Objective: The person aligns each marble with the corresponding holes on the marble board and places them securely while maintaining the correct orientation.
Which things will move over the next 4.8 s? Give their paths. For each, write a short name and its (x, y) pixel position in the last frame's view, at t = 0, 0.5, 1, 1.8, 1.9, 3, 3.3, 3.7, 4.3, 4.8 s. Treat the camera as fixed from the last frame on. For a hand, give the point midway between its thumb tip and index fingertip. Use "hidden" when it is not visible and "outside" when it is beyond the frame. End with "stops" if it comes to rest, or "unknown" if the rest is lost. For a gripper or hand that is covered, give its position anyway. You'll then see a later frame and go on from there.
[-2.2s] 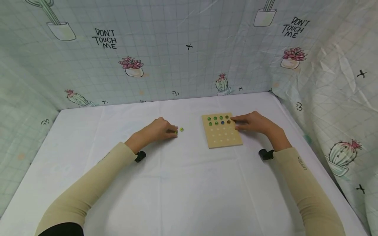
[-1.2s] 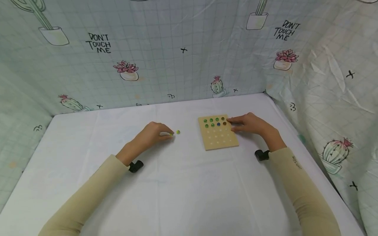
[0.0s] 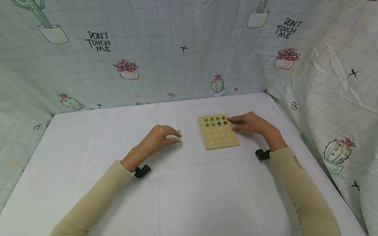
yellow-green glass marble: (180, 138) (186, 136) (192, 133) (195, 131) (195, 131) (194, 130) (195, 129) (198, 128) (203, 126) (206, 123)
left hand: (179, 140) (185, 137) (192, 135) (195, 133) (195, 133) (193, 132) (195, 132) (198, 130) (202, 127) (207, 124)

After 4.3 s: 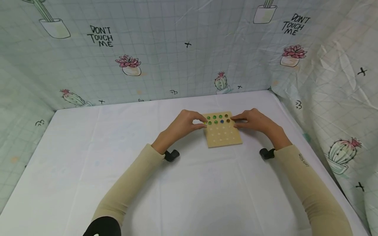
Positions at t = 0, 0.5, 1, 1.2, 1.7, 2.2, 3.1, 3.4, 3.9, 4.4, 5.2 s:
left hand: (206, 125) (210, 123) (211, 122) (212, 121) (213, 122) (212, 123) (210, 126) (211, 127) (212, 129) (199, 122) (178, 131)

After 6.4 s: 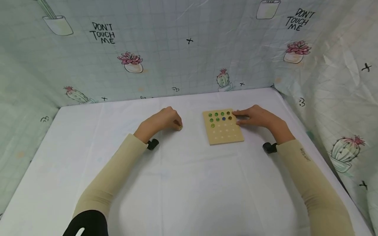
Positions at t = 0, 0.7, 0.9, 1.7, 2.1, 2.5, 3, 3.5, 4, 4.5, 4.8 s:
yellow-green glass marble: hidden hidden hidden (197, 122) (199, 117) (201, 115) (203, 115) (205, 116) (208, 116) (210, 115) (211, 115)
left hand: (179, 129) (180, 129) (186, 129) (195, 123) (198, 118) (200, 117) (202, 117) (204, 117) (207, 117) (209, 116) (210, 117)

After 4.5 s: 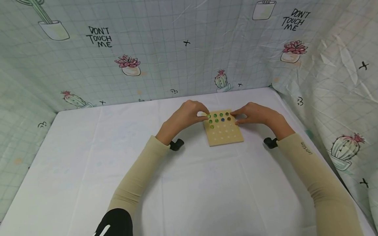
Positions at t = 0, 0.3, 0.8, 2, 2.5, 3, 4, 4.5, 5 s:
yellow-green glass marble: (209, 116) (210, 116) (211, 117) (219, 118) (218, 118) (218, 118) (219, 123) stops
left hand: (207, 118) (209, 118) (211, 118) (220, 120) (219, 119) (218, 119) (219, 123) stops

